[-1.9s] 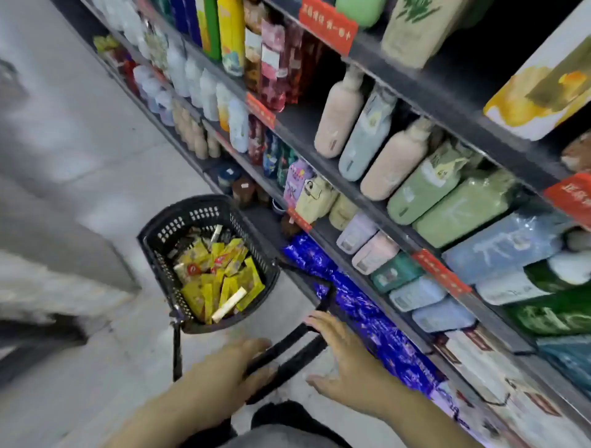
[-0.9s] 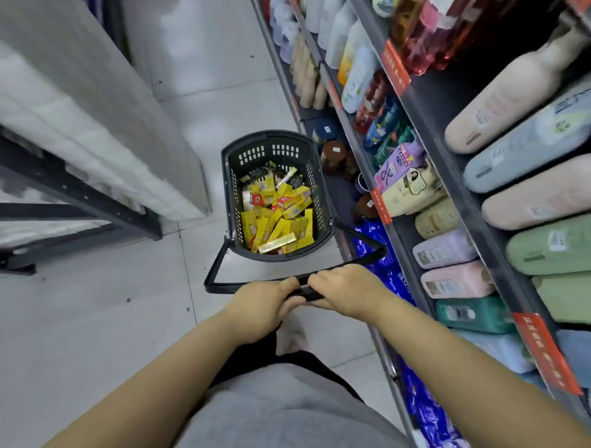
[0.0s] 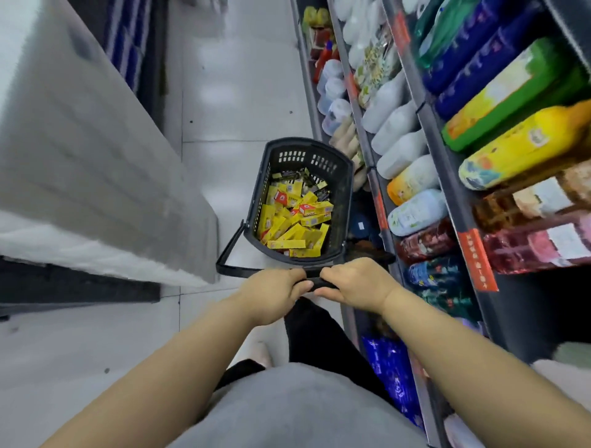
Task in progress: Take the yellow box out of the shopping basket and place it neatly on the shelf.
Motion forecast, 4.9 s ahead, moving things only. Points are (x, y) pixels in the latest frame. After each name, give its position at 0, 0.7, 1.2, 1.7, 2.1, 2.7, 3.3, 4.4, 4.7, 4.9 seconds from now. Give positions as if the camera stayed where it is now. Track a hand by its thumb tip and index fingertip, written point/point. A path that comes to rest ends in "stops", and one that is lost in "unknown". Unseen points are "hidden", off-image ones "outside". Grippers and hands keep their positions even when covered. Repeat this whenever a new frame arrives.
black shopping basket: (298, 201) (297, 66) outside outside outside outside outside outside outside outside
left hand: (310, 278)/(306, 283) (323, 99)/(313, 108) (298, 3)/(290, 15) outside outside outside outside outside outside outside
right hand: (314, 286)/(334, 281) (327, 100)/(338, 104) (298, 18)/(308, 23) outside outside outside outside outside outside outside

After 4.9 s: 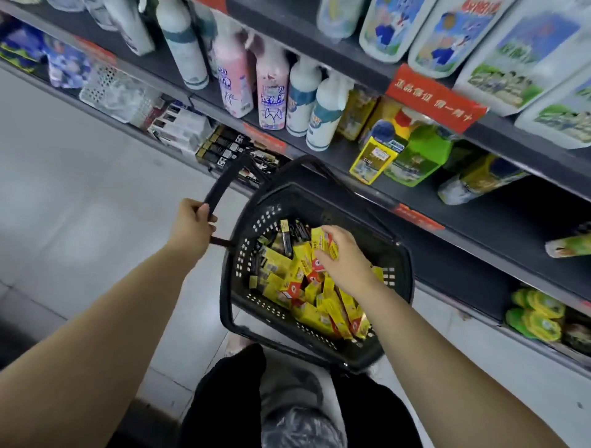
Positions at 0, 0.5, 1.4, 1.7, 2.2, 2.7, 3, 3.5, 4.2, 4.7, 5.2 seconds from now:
black shopping basket: (316, 272) (343, 276) stops
yellow and red shoe polish box: hidden (326, 275) (337, 290) (321, 298) (303, 276) (301, 260) (301, 252) (291, 245) (293, 265) (275, 261) (253, 217)
yellow and red shoe polish box: hidden hidden hidden (325, 315) (306, 298) (314, 273) (308, 269) (296, 261) (299, 283) (281, 280) (256, 233)
yellow and red shoe polish box: hidden hidden (335, 244) (335, 244) (335, 244) (335, 244) (335, 244) (329, 246) (325, 274) (303, 265) (285, 214)
left hand: (201, 204)/(205, 208) (291, 266)/(302, 259) (337, 318)/(334, 285) (325, 303)/(328, 302) (306, 279)/(308, 281) (307, 260)/(310, 266) (307, 255)/(308, 260) (296, 263)/(295, 254) (302, 279)/(306, 275) (283, 277)/(290, 266) (264, 237)/(272, 219)
right hand: (315, 248)/(321, 224) (324, 273)/(321, 259) (344, 274)/(348, 268) (353, 280)/(346, 276) (320, 298)/(300, 282) (311, 281)/(311, 265) (306, 275)/(305, 261) (320, 261)/(335, 257) (319, 285)/(322, 281) (295, 261)/(293, 253) (283, 203)/(279, 199)

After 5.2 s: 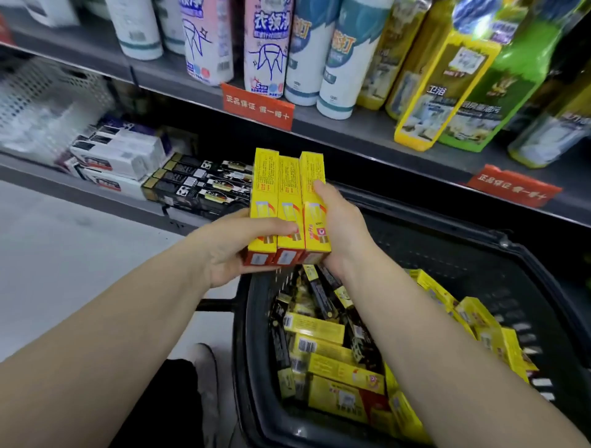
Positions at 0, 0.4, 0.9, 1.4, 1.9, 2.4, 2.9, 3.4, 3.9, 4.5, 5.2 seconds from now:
yellow and red shoe polish box: (264, 207) (194, 174) (224, 197) (202, 193) (219, 188) (226, 187) (232, 190) (240, 186) (229, 186) (244, 186) (291, 203)
yellow and red shoe polish box: (290, 210) (217, 175) (245, 195) (221, 191) (235, 188) (242, 188) (250, 196) (260, 202) (287, 212) (284, 215) (284, 215)
yellow and red shoe polish box: (315, 207) (259, 181) (286, 202) (295, 210) (280, 219) (279, 229) stops
left hand: (297, 234)/(296, 216) (226, 186)/(218, 184) (256, 207)/(249, 206) (232, 204)/(217, 202) (241, 204)/(228, 199) (245, 202)/(232, 198) (250, 202)/(252, 203) (254, 194)/(257, 206) (238, 180)/(228, 194) (241, 185)/(232, 191) (253, 196)/(247, 188)
right hand: (310, 185)/(297, 187) (263, 156)/(262, 154) (287, 178)/(287, 178) (304, 189)/(304, 190) (281, 230)/(291, 222) (292, 239)/(292, 226) (252, 211)/(239, 158) (266, 212)/(267, 187) (298, 217)/(298, 206) (281, 223)/(290, 186) (297, 207)/(300, 197)

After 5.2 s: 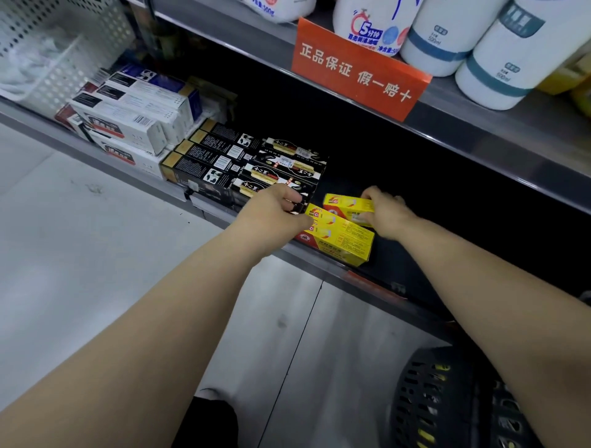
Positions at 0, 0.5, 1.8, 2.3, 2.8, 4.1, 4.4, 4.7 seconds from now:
left hand: (313, 212)/(304, 195) (356, 245)/(351, 225) outside outside outside outside outside outside
right hand: (358, 214)/(363, 199) (365, 236)/(372, 201) outside outside outside outside outside outside

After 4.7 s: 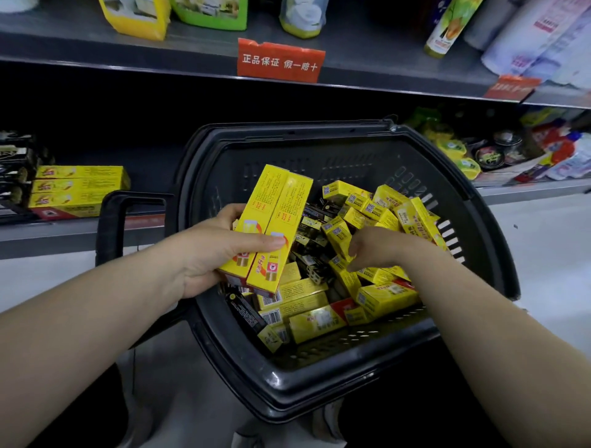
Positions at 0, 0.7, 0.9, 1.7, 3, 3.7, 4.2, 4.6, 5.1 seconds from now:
yellow and red shoe polish box: (254, 224) (245, 205) (250, 216) (238, 201) outside outside outside outside outside
yellow and red shoe polish box: (280, 233) (273, 209) (281, 220) (270, 208) outside outside (89, 115) (90, 153) (81, 152)
yellow and red shoe polish box: hidden (316, 225) (318, 242) (304, 221) (82, 153) (79, 163) stops
left hand: (282, 250)/(272, 211) (281, 230)/(280, 213) (290, 242)/(291, 221) (279, 228)/(280, 208) outside outside outside outside outside
right hand: (345, 267)/(355, 257) (320, 183)/(319, 192) (299, 192)/(290, 205) (295, 164)/(297, 162) (88, 136)/(109, 139) (40, 147)/(49, 130) (87, 99)/(105, 109) (96, 151)/(109, 147) (10, 167)/outside

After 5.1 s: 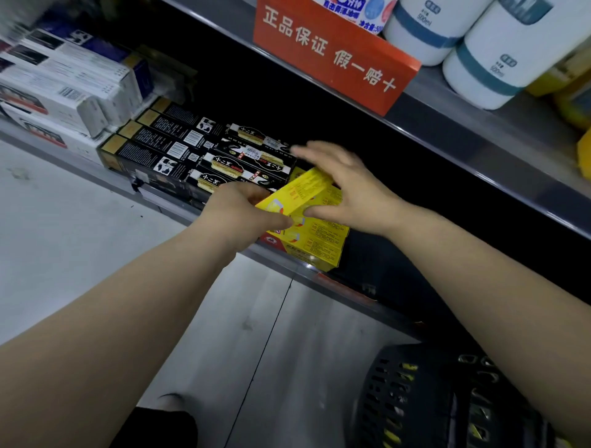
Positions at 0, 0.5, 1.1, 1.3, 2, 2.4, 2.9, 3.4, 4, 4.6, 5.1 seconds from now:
yellow and red shoe polish box: (294, 196) (349, 164) (327, 177) stops
left hand: (296, 218)/(278, 195) (287, 212)/(286, 197) (340, 240)/(348, 224) (416, 284)/(427, 264) outside outside outside outside outside outside outside
right hand: (302, 211)/(292, 150) (360, 171)/(364, 153) (352, 211)/(350, 187) (459, 289)/(451, 269) outside outside outside outside outside outside outside

